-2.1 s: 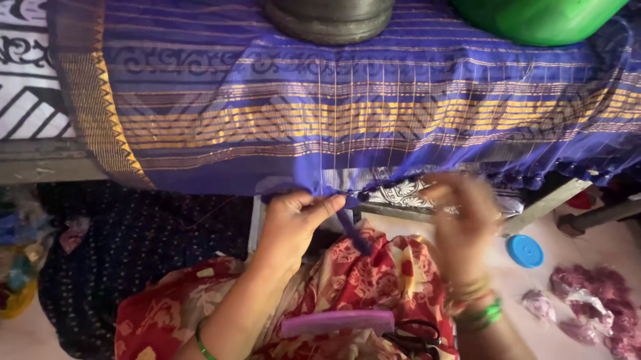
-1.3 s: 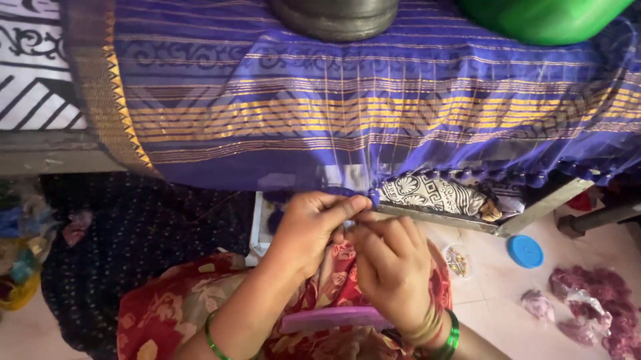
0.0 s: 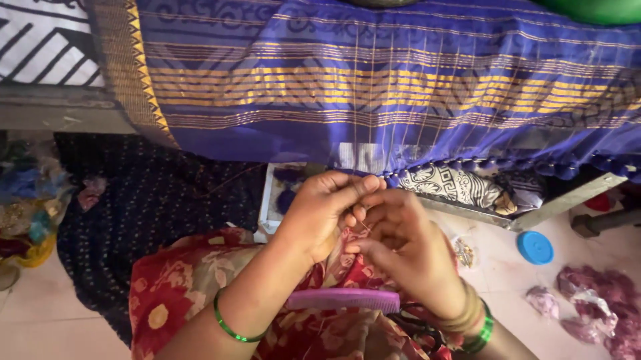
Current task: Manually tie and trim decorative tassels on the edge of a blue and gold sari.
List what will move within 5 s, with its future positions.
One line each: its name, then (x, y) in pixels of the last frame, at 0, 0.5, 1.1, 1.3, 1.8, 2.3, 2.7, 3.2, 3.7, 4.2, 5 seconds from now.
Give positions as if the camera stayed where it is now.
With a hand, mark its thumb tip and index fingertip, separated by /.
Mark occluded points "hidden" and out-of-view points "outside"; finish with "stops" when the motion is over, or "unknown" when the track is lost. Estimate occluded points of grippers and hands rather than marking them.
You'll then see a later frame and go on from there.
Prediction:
blue tassel thread bundle: (363, 196) (364, 177) (340, 169) (338, 168) (330, 183) (343, 183) (341, 171) (350, 180) (354, 179) (347, 175) (350, 183)
blue and gold sari: (361, 85) (362, 72) (366, 71) (375, 73) (378, 78) (373, 76) (373, 73) (360, 71) (364, 79) (367, 73) (370, 77)
left hand: (370, 181)/(376, 189) (361, 178)/(360, 184) (351, 173)/(349, 185) (339, 171)/(344, 161) (346, 176)/(339, 168) (348, 180)/(350, 174) (337, 174)/(335, 169) (342, 185)/(344, 179) (346, 188)/(349, 179) (342, 181)/(337, 174) (339, 186)/(340, 178)
right hand: (359, 244)/(369, 205) (392, 169)/(384, 163) (349, 154)/(339, 145) (332, 154)/(324, 148) (339, 149)/(334, 137) (387, 192)/(377, 184) (343, 158)/(332, 152) (369, 186)/(363, 173) (376, 187)/(376, 175) (341, 155)/(327, 148) (385, 205)/(363, 194)

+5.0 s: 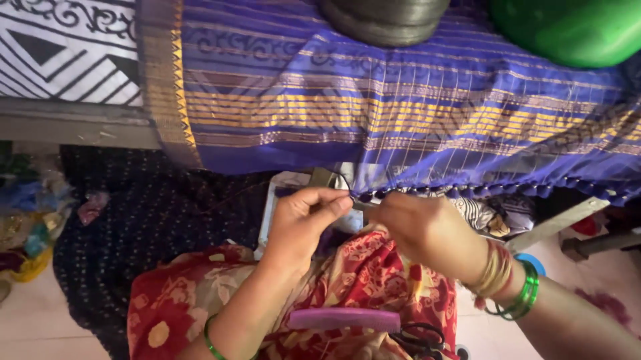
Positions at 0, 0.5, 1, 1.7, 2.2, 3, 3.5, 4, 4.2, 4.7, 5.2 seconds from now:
blue tassel thread bundle: (357, 202) (362, 200) (367, 199) (365, 203) (360, 218) (354, 214) (362, 201) (377, 200) (372, 206) (359, 223) (373, 209)
blue and gold sari: (376, 105) (383, 108) (373, 117) (370, 110) (371, 111) (367, 112) (362, 113) (370, 112) (369, 111) (363, 112) (368, 112)
left hand: (346, 204)/(346, 197) (346, 205)/(349, 194) (360, 208)/(358, 201) (367, 204)/(358, 201) (354, 184)/(360, 194) (350, 198)/(346, 193) (348, 200)/(346, 199) (372, 215)/(373, 210) (373, 215)/(372, 210) (358, 206)/(354, 206) (366, 208)/(366, 204)
right hand: (391, 223)/(371, 212) (356, 184)/(350, 179) (376, 200)/(375, 197) (373, 198)/(368, 197) (374, 203)/(372, 199) (367, 202)/(370, 201) (376, 202)/(379, 195) (401, 222)/(390, 206) (398, 206)/(385, 189) (376, 212)/(364, 196) (385, 207)/(382, 194)

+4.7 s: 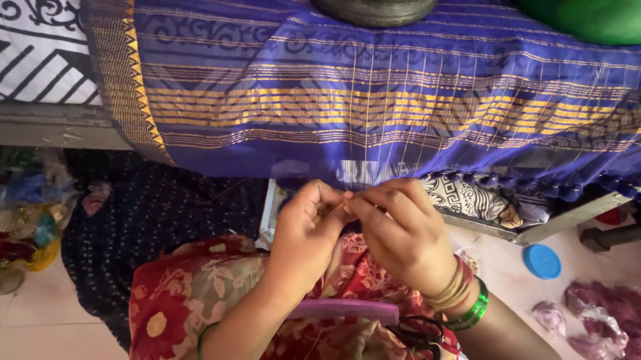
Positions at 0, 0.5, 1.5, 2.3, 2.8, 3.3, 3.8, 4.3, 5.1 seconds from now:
blue tassel thread bundle: (351, 224) (368, 208) (363, 207) (359, 213) (350, 209) (362, 213) (347, 223) (358, 212) (359, 210)
blue and gold sari: (356, 100) (364, 99) (367, 98) (373, 97) (370, 94) (374, 91) (377, 99) stops
left hand: (351, 204)/(348, 205) (361, 207)/(362, 202) (375, 222)/(370, 212) (346, 190)/(341, 193) (344, 186)/(337, 183) (367, 198)/(365, 190) (348, 196)/(350, 192) (361, 198)/(357, 198) (371, 208)/(369, 202)
right hand: (368, 213)/(353, 196) (381, 206)/(377, 193) (377, 207)/(376, 201) (385, 205)/(390, 200) (383, 203)/(384, 200) (391, 185)/(390, 177) (368, 199)/(367, 187) (381, 197)/(375, 186) (405, 200)/(403, 195)

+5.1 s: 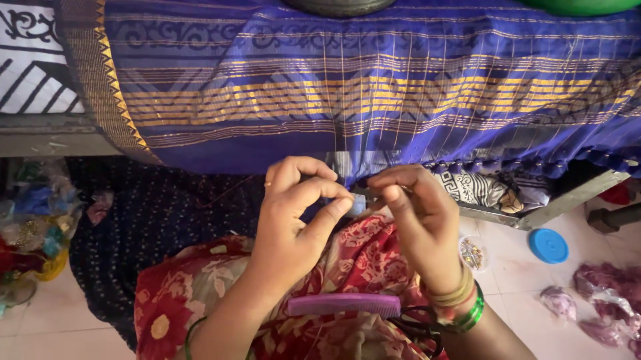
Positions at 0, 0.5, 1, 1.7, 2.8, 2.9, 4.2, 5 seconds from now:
black-handled scissors: (415, 326) (415, 326) (415, 326) (415, 326) (437, 338) (423, 334) hidden (405, 334)
blue tassel thread bundle: (335, 205) (346, 200) (343, 208) (326, 213) (330, 220) (326, 218) (354, 212) (351, 195)
blue and gold sari: (340, 92) (340, 92) (341, 92) (340, 97) (345, 94) (343, 91) (380, 91) (361, 94)
left hand: (346, 202)/(343, 196) (351, 208)/(348, 198) (328, 191)/(330, 188) (320, 198)/(315, 198) (332, 186)/(323, 178) (333, 168)/(331, 163) (354, 192)/(354, 190) (349, 192)/(346, 186)
right hand: (381, 192)/(379, 186) (362, 208)/(365, 196) (371, 192)/(377, 189) (383, 223)/(380, 224) (444, 358)/(428, 333) outside/(432, 338) (371, 186)/(357, 187) (368, 196)/(357, 184)

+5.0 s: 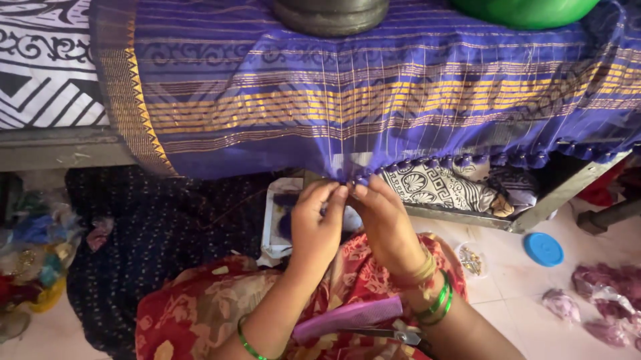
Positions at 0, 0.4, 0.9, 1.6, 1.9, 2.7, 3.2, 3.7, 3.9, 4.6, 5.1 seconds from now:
blue tassel thread bundle: (347, 192) (351, 210) (352, 191) (343, 194) (335, 204) (338, 204) (348, 207) (336, 189) (337, 191) (339, 192) (329, 192)
blue and gold sari: (351, 102) (347, 105) (348, 100) (340, 104) (337, 108) (333, 116) (337, 120) (322, 120) (316, 116) (319, 116) (323, 109)
left hand: (344, 189)/(342, 186) (347, 190)/(340, 197) (347, 191)/(348, 186) (334, 188)/(340, 192) (335, 188)/(335, 191) (339, 194)/(342, 195) (345, 195)/(352, 199) (326, 186)/(334, 187) (329, 187)/(336, 190) (329, 184)/(338, 187) (331, 179)/(333, 187)
right hand: (361, 191)/(351, 181) (355, 194)/(341, 195) (367, 180)/(349, 181) (354, 208)/(355, 208) (540, 97)/(530, 102) (516, 99)/(514, 98) (346, 230)/(339, 215) (535, 225)/(521, 233) (477, 217)/(473, 222) (367, 256)/(362, 201) (347, 218)/(336, 205)

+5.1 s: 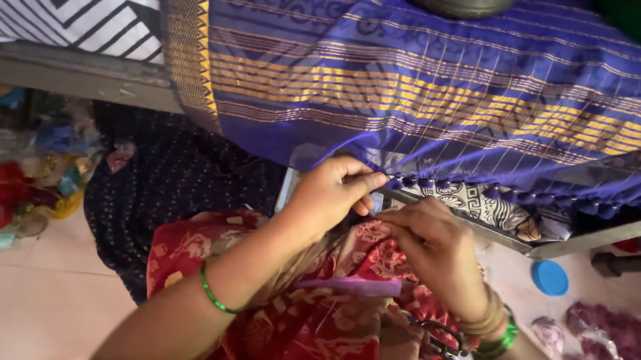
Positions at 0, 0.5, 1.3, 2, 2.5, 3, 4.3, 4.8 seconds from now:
blue tassel thread bundle: (377, 192) (351, 217) (354, 192) (344, 195) (358, 193) (370, 195) (377, 197) (375, 200)
blue and gold sari: (396, 95) (399, 85) (397, 84) (400, 91) (407, 94) (411, 96) (411, 98) (403, 96)
left hand: (383, 179)/(381, 186) (373, 190)/(372, 190) (366, 191)/(362, 177) (361, 194)/(359, 189) (365, 199)/(363, 193) (365, 196)/(367, 190) (381, 199)/(372, 193) (381, 199)/(376, 192)
right hand: (393, 228)/(386, 213) (397, 167)/(390, 160) (362, 160)/(352, 139) (396, 194)/(369, 185) (381, 176)/(378, 161) (405, 228)/(385, 212) (396, 190)/(387, 189) (394, 190)/(388, 189)

